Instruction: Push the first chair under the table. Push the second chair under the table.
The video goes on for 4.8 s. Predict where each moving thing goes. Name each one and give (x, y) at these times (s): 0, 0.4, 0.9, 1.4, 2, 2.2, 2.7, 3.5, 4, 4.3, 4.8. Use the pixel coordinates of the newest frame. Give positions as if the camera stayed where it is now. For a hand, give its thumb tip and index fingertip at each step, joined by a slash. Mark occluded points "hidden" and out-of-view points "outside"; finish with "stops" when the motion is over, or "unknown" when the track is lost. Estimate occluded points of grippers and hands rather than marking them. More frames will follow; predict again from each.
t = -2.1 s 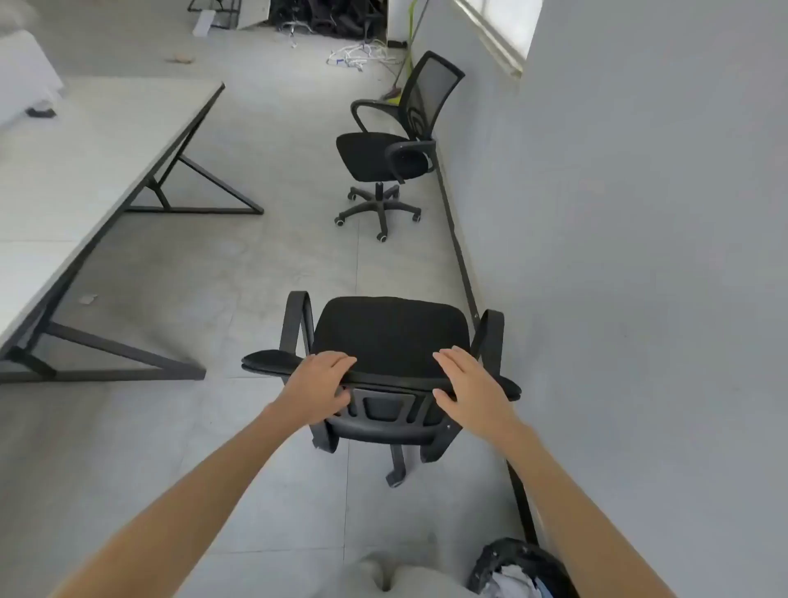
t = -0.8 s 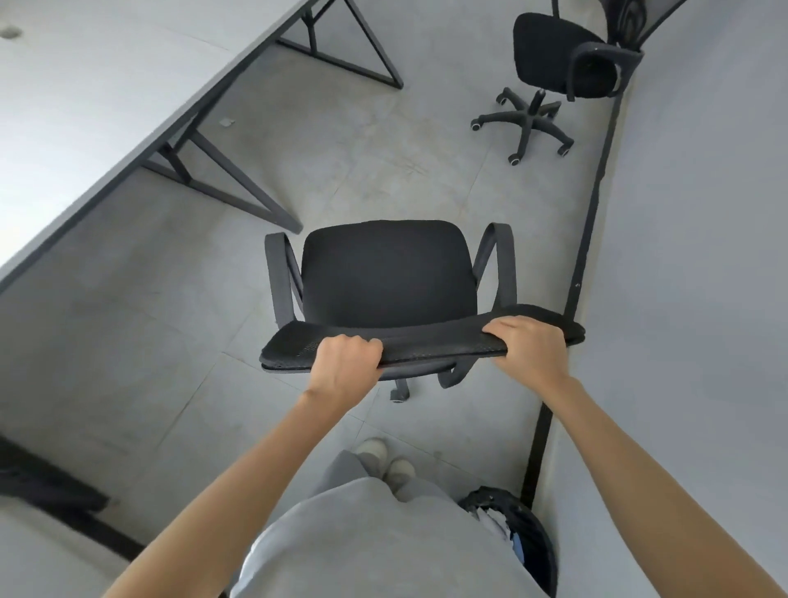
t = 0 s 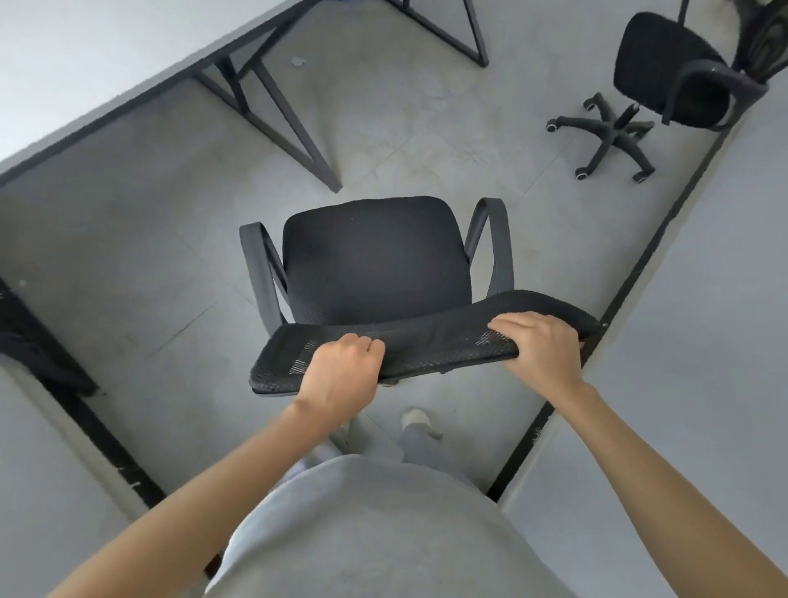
black mesh office chair with black base: (384, 296) (392, 308) (354, 318) (271, 313) (62, 267) (1, 247) outside outside outside stops
left hand: (344, 399)/(358, 379) (309, 387)/(310, 381) (324, 427)/(323, 422) (316, 353)/(291, 355) (19, 341)/(6, 332) outside outside outside (131, 222)/(152, 216) (294, 201)/(313, 202) (466, 148)/(484, 149)
right hand: (512, 357)/(493, 332) (471, 375)/(452, 347) (468, 340)/(437, 321) (382, 256)/(359, 250) (181, 265)/(165, 258) (115, 264)/(93, 249) outside outside (242, 252)/(253, 231) (359, 330)/(370, 313) (585, 204)/(591, 193)

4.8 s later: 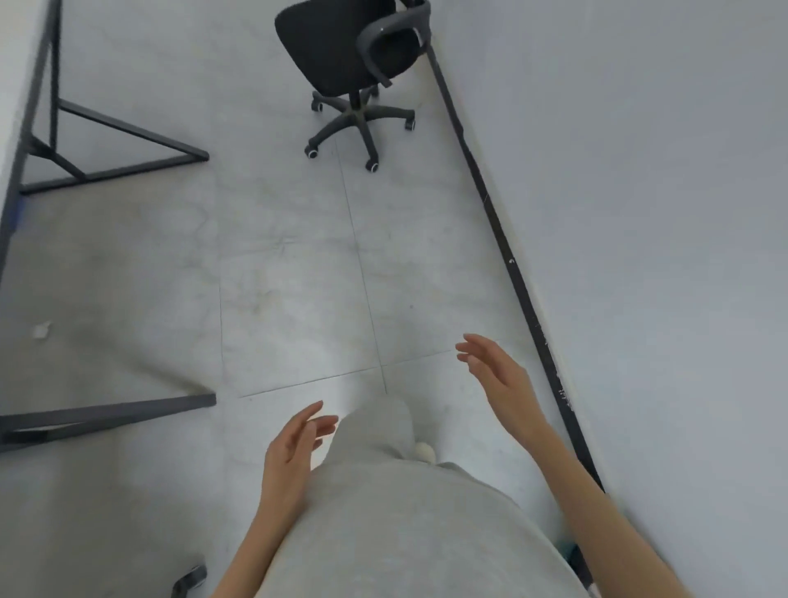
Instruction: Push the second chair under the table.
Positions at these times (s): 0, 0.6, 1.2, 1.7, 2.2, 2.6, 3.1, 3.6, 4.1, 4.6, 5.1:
black mesh office chair with white specks: (355, 52) (355, 52) (355, 52) (355, 52) (364, 49) (368, 61) (363, 73) (353, 82) (352, 81) (337, 97) (311, 119)
left hand: (310, 421)/(326, 402) (408, 64)/(420, 59) (383, 1)/outside outside outside outside outside outside outside outside (317, 7)/(312, 12)
right hand: (468, 359)/(460, 339) (501, 145)/(495, 132) outside outside outside outside outside outside outside outside outside

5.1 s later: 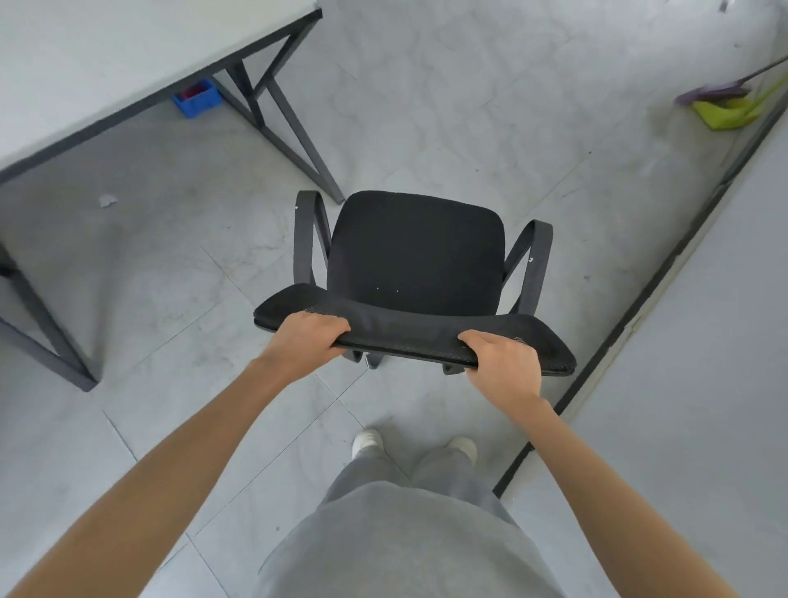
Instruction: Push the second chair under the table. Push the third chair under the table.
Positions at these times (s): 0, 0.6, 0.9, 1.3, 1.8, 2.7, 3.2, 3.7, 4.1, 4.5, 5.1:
black mesh office chair with white specks: (412, 284) (401, 290) (403, 318) (393, 314) (304, 301) (102, 243) (26, 210) (4, 202) outside outside outside
left hand: (342, 341)/(336, 337) (422, 396)/(414, 390) (445, 420)/(433, 421) (429, 412)/(414, 406) (317, 394)/(302, 386) (87, 305)/(65, 295) outside outside outside (130, 157)/(145, 153) (347, 56)/(358, 51)
right hand: (476, 368)/(466, 343) (534, 317)/(510, 308) (546, 338)/(523, 332) (528, 330)/(504, 323) (399, 294)/(377, 286) (186, 205)/(165, 201) (83, 168)/(64, 167) (76, 165)/(59, 165) (65, 140)/(53, 138) (244, 183)/(242, 175) (434, 89)/(433, 85)

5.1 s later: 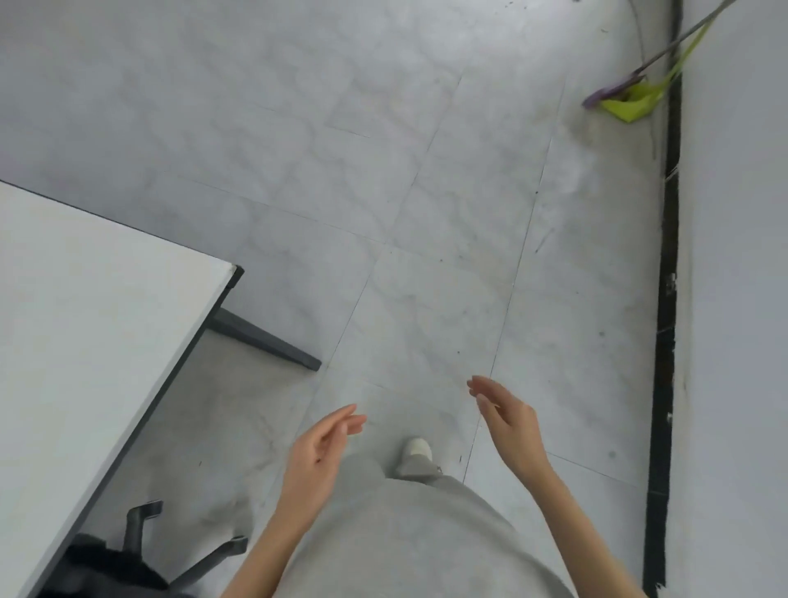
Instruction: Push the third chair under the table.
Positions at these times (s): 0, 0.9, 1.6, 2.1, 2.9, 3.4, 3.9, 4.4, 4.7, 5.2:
left hand: (346, 422)/(360, 409) (313, 44)/(317, 35) (173, 21)/(172, 16) outside outside outside outside outside outside outside
right hand: (479, 398)/(467, 380) (408, 98)/(398, 92) outside outside outside outside outside outside outside outside

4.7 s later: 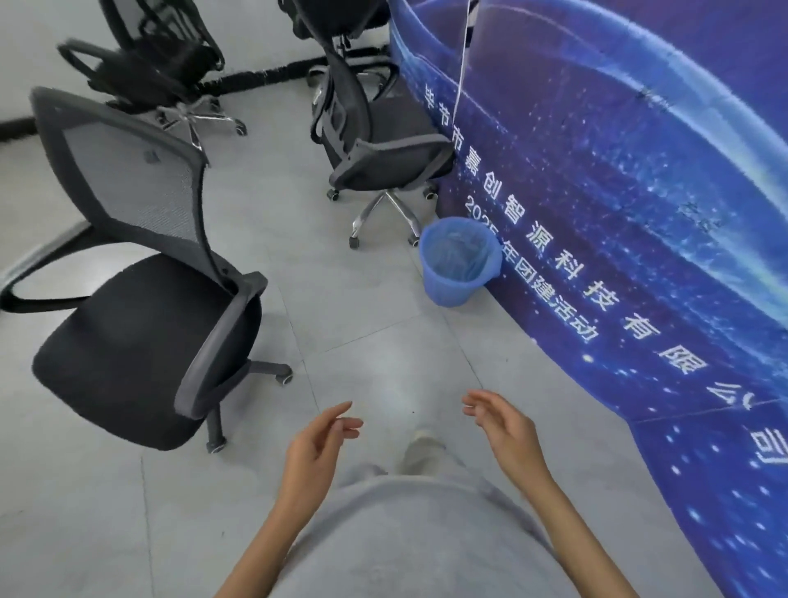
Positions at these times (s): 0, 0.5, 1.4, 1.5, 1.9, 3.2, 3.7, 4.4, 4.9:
black mesh office chair with black base: (154, 308) (154, 308) (158, 311) (160, 317) (162, 319) (27, 405) outside outside outside
left hand: (338, 422)/(355, 406) (308, 221)/(313, 202) (164, 128)/(135, 130) (171, 149)/(153, 159) (172, 191)/(155, 194) outside outside outside outside
right hand: (474, 409)/(465, 396) (403, 204)/(393, 197) (140, 45)/(129, 49) (113, 55)/(102, 62) (131, 125)/(101, 128) outside outside outside outside

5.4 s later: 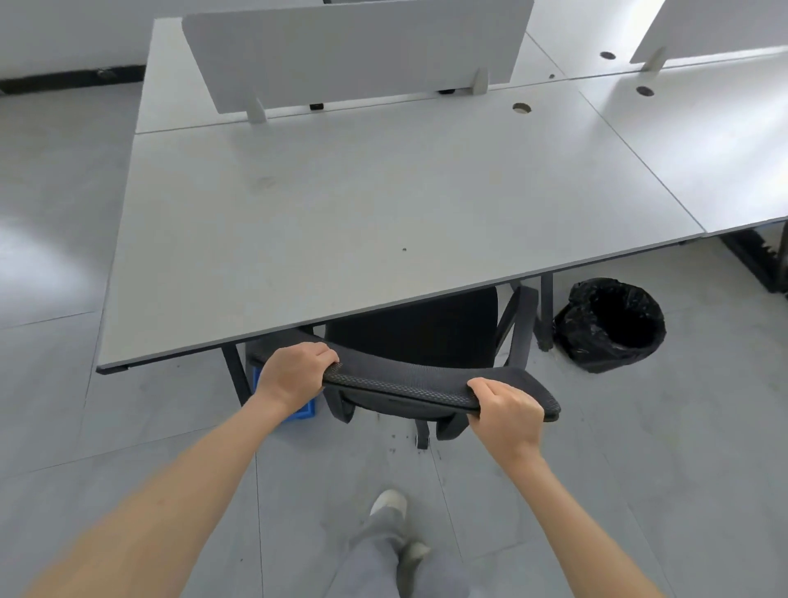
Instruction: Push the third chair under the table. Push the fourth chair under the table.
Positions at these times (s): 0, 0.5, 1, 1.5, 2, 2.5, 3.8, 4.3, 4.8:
left hand: (310, 381)/(327, 371) (332, 380)/(339, 359) (415, 437)/(421, 413) outside outside outside outside outside outside
right hand: (480, 412)/(476, 401) (479, 397)/(478, 386) (533, 450)/(524, 421) outside outside outside outside outside outside

